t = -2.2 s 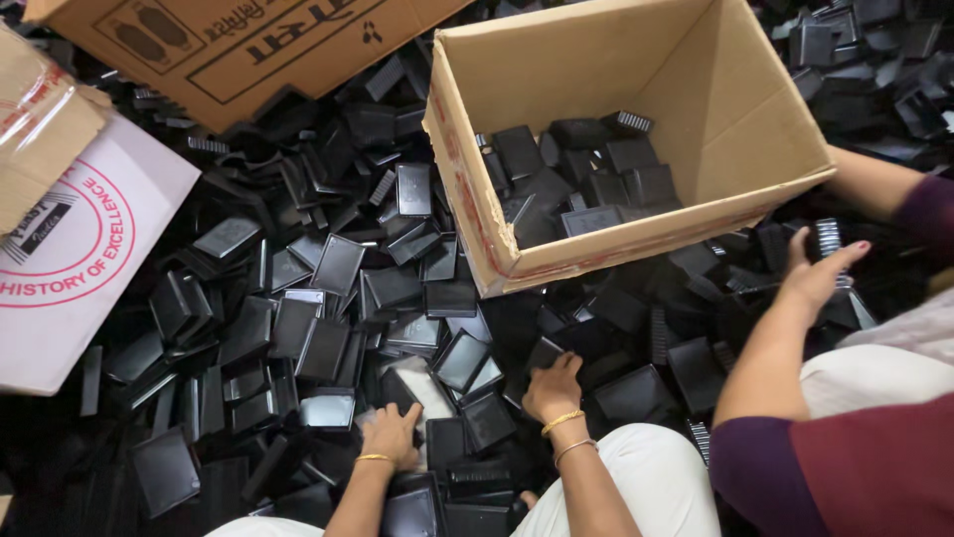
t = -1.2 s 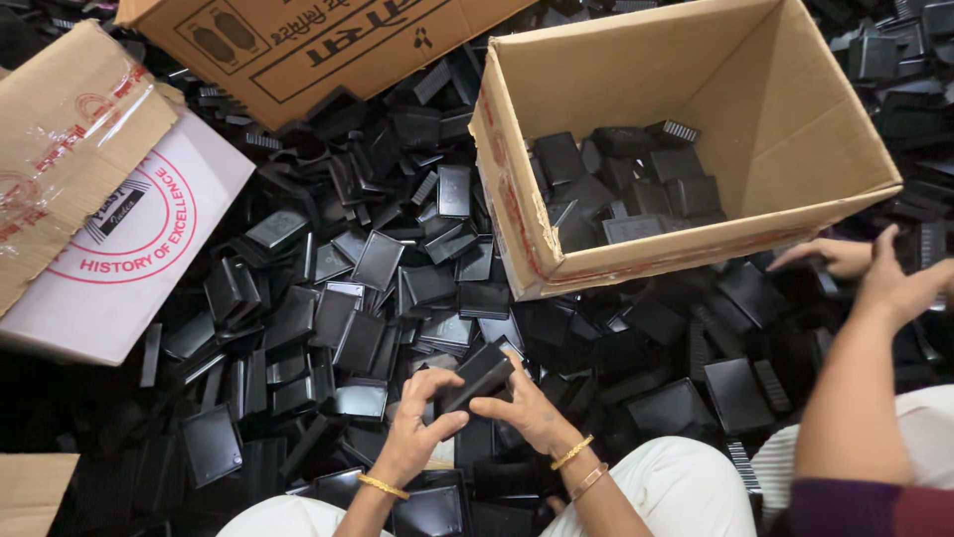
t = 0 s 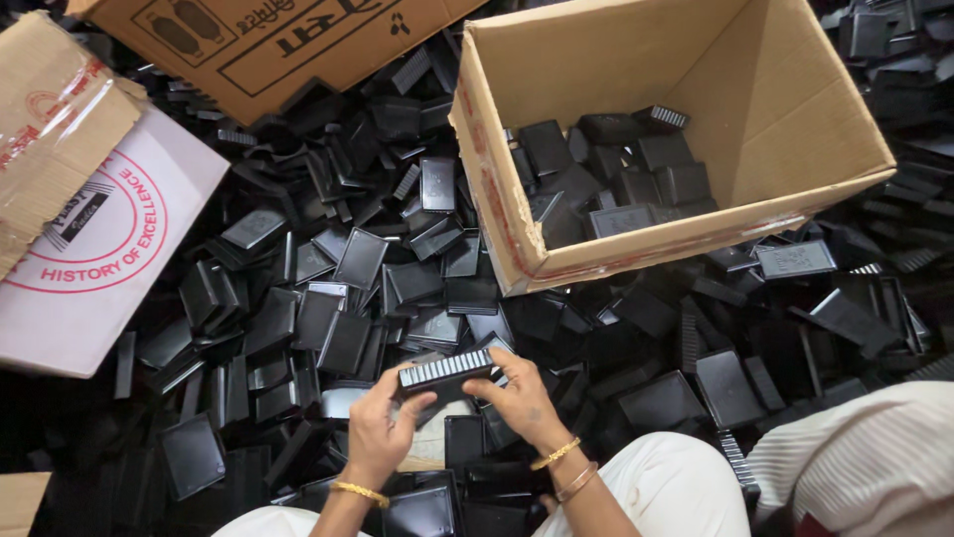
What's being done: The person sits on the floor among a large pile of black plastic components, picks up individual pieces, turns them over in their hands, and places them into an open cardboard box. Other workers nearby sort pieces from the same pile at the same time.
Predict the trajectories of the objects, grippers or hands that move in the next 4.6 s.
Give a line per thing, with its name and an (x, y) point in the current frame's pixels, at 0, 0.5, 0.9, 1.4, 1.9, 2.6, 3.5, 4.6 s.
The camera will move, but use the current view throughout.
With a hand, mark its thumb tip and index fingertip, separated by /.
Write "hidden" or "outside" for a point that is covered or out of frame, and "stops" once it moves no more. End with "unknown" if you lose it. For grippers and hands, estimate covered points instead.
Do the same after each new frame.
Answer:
black plastic case half: (447, 373) (652, 119) hidden hidden hidden hidden hidden hidden
black plastic case: hidden (456, 366) (417, 364) (402, 355) (401, 367) (428, 388) (699, 177) hidden
black plastic case: hidden hidden hidden hidden hidden hidden (415, 370) (377, 385)
left hand: (429, 392)/(417, 364) (486, 241)/(494, 210) (433, 389)/(464, 366) (419, 386)/(424, 347) (387, 402)/(367, 366) (388, 422)/(376, 384) (444, 388)/(425, 358) (383, 449)/(345, 358)
right hand: (464, 386)/(465, 364) (534, 355)/(561, 306) (500, 340)/(542, 331) (471, 327)/(500, 320) (437, 405)/(442, 339) (457, 402)/(455, 358) (422, 459)/(473, 408) (408, 390)/(419, 329)

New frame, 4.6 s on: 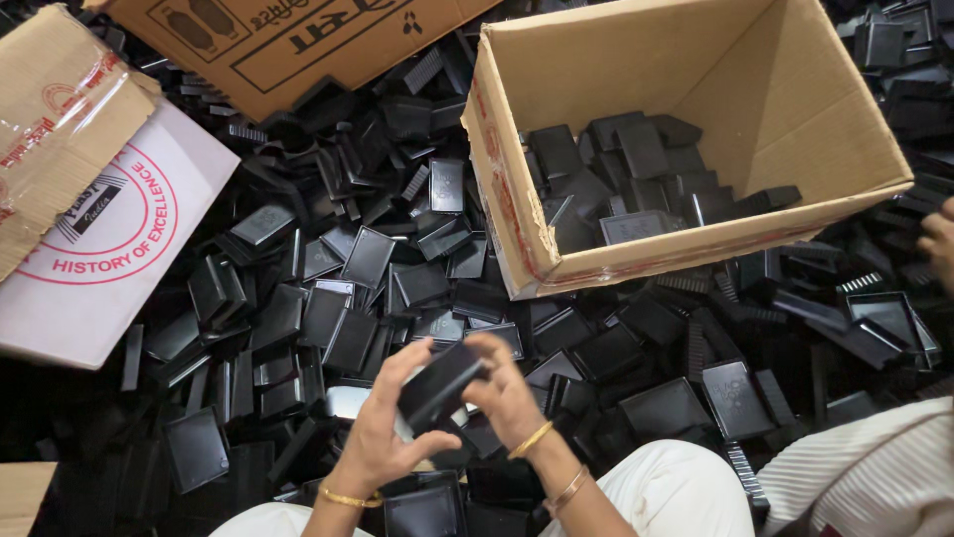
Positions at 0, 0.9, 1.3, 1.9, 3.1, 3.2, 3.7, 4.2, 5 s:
black plastic case: (440, 385) (656, 191) hidden hidden hidden hidden hidden hidden hidden
black plastic case: hidden hidden (432, 378) (400, 406) (432, 444) (434, 412) (422, 411) (436, 407) (605, 98)
left hand: (453, 442)/(422, 362) (474, 307)/(472, 285) (457, 395)/(425, 344) (410, 418)/(396, 381) (407, 444)/(424, 395) (421, 428)/(401, 382) (436, 435)/(418, 391) (442, 445)/(436, 389) (509, 204)/(522, 146)
right hand: (470, 390)/(474, 335) (473, 402)/(474, 381) (449, 388)/(438, 374) (548, 385)/(564, 355) (461, 397)/(437, 378) (459, 415)/(448, 359) (440, 447)/(435, 372) (439, 454)/(445, 358) (475, 439)/(486, 385)

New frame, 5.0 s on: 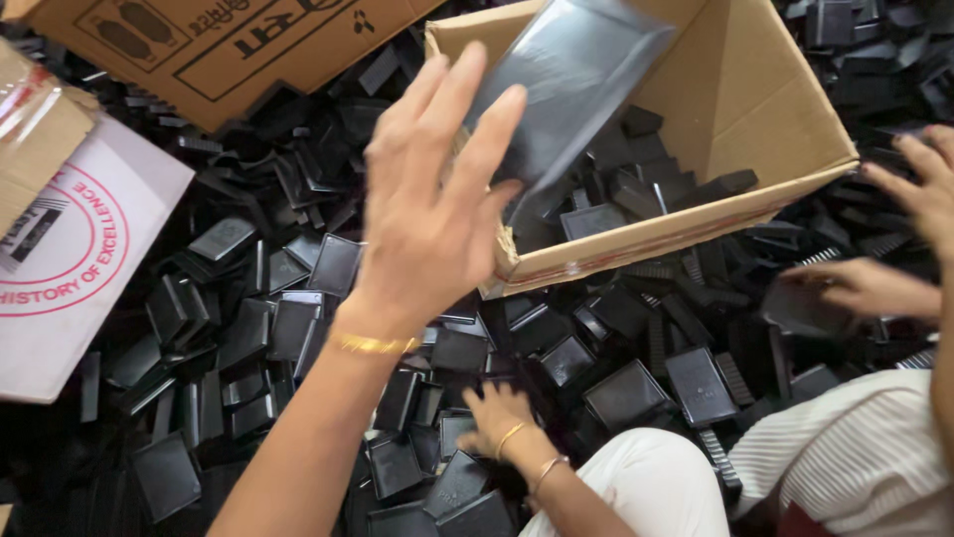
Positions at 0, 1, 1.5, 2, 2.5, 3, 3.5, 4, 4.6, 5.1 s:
black plastic case: (566, 87) (586, 138) (586, 138) (586, 138) (586, 138) (586, 138) hidden hidden hidden hidden
black plastic case: hidden (443, 372) (444, 386) (422, 384) (423, 388) (428, 372) (539, 96) (623, 145) stops
black plastic case: hidden hidden hidden hidden hidden hidden hidden hidden (494, 372) (454, 368)
left hand: (464, 208)/(471, 147) (408, 375)/(393, 348) (445, 414)/(425, 374) (425, 414)/(405, 367) (423, 421)/(411, 372) (398, 400)/(386, 365) (453, 201)/(420, 150) (423, 410)/(418, 357) (466, 389)/(470, 345) (448, 380)/(436, 347)
right hand: (458, 443)/(467, 387) (440, 396)/(438, 364) (453, 370)/(440, 335) (440, 394)/(439, 345) (428, 413)/(431, 354) (437, 380)/(444, 337) (423, 405)/(433, 358) (449, 420)/(462, 385) (486, 382)/(502, 356) (472, 378)/(483, 339)

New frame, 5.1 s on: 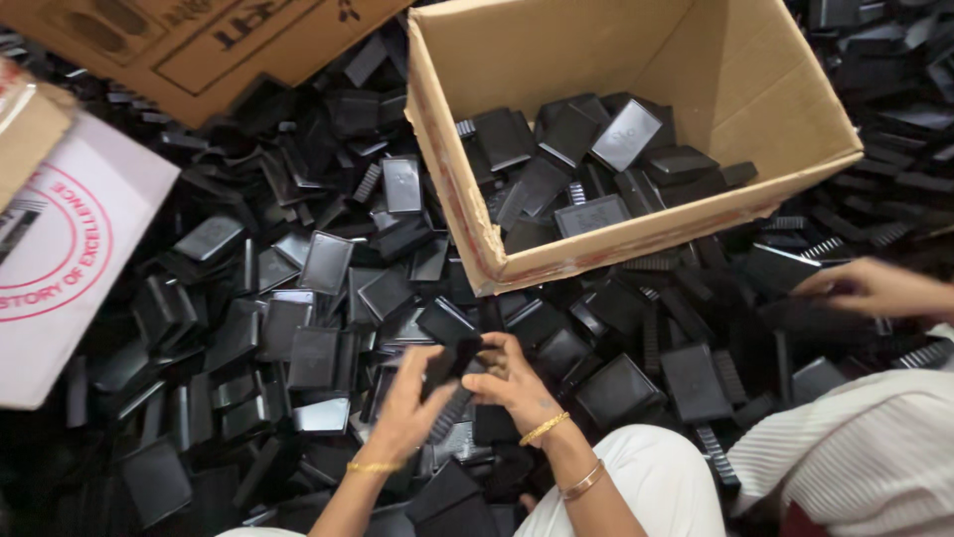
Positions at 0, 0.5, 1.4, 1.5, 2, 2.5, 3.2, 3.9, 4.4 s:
black plastic case: (452, 370) (432, 402) (454, 312) (543, 128) (539, 178) stops
black plastic case: hidden hidden hidden hidden hidden (420, 356) (384, 414) (439, 383) (497, 363)
left hand: (445, 384)/(432, 349) (430, 441)/(416, 394) (389, 343)/(382, 308) (434, 246)/(427, 195) (409, 411)/(395, 392) (361, 387)/(343, 360) (374, 452)/(318, 379) (398, 462)/(379, 408) (473, 469)/(456, 393)
right hand: (469, 383)/(480, 341) (459, 432)/(453, 347) (467, 374)/(479, 326) (470, 412)/(472, 356) (429, 420)/(427, 394) (446, 335)/(442, 322) (407, 444)/(398, 363) (449, 404)/(447, 354) (535, 362)/(516, 320)

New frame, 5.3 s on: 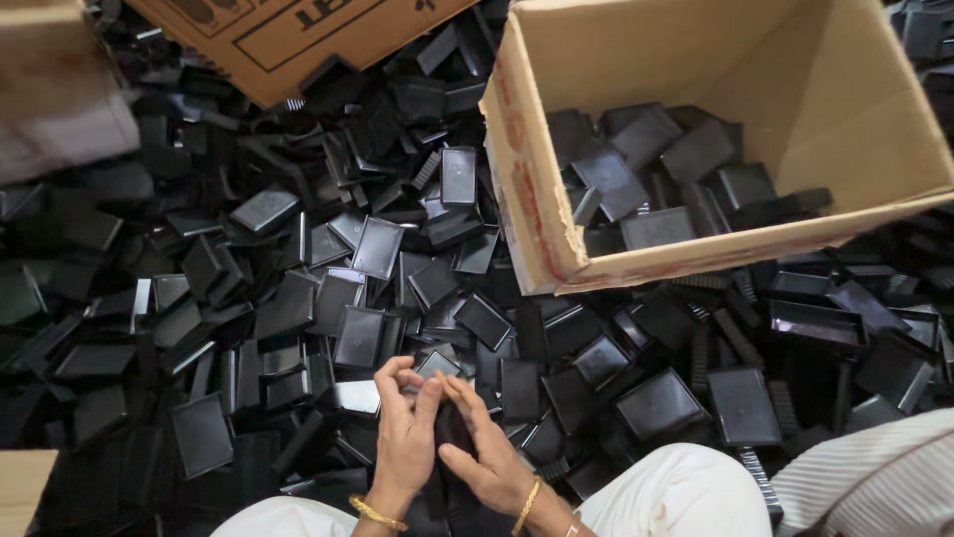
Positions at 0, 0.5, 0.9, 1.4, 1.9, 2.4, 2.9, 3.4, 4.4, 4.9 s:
black plastic case: (452, 425) (473, 429) (484, 435) (501, 408) (505, 404) (618, 190) (609, 189) stops
black plastic case: hidden hidden hidden hidden hidden hidden (465, 415) (439, 420) (461, 395) (459, 383)
left hand: (431, 384)/(411, 360) (471, 452)/(448, 371) (503, 454)/(469, 374) (505, 459)/(478, 405) (485, 443)/(479, 401) (350, 380)/(331, 352) (363, 403)/(364, 399) (427, 403)/(416, 377) (451, 442)/(448, 386) (428, 415)/(421, 380)
right hand: (443, 450)/(452, 377) (489, 385)/(484, 355) (543, 363)/(502, 366) (562, 356)/(523, 382) (567, 358)/(526, 382) (610, 259)/(661, 228) (460, 447)/(459, 405) (438, 466)/(441, 377) (459, 449)/(472, 354) (479, 393)/(477, 356)

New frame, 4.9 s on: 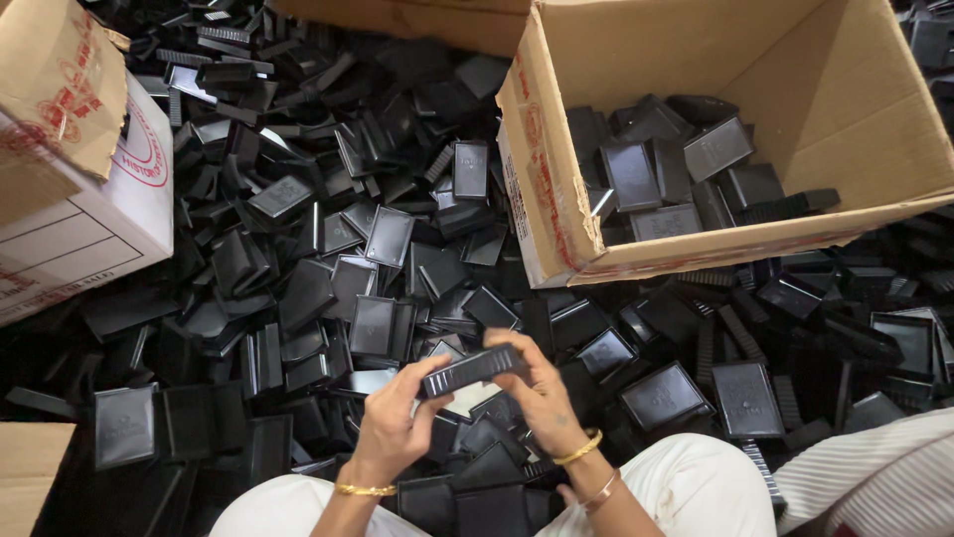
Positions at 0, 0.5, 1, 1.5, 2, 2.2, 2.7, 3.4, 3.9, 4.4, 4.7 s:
black plastic case: (470, 371) (599, 148) (707, 159) (707, 159) (707, 159) (707, 159) (707, 159) (707, 159) hidden hidden hidden
black plastic case: hidden hidden hidden hidden (489, 378) (486, 375) (459, 369) (462, 366) (726, 89) (769, 169) (769, 169)
black plastic case half: hidden hidden hidden hidden hidden (445, 414) (445, 414) (445, 414) (445, 414) (402, 398) (418, 351)
left hand: (447, 396)/(442, 360) (526, 234)/(505, 148) (248, 408)/(176, 381) (312, 326)/(298, 328) (332, 339)/(301, 319) (394, 370)/(390, 341) (461, 401)/(448, 344) (444, 389)/(435, 358) (413, 366)/(412, 352) (407, 382)/(403, 380) (402, 340)/(402, 311)
right hand: (497, 376)/(494, 340) outside/(468, 487) (483, 426)/(482, 398) (500, 431)/(504, 398) (502, 411)/(502, 357) (490, 407)/(495, 349) (474, 418)/(475, 340) (484, 383)/(481, 335) (595, 242)/(632, 211) (476, 448)/(464, 423) (481, 410)/(485, 365)

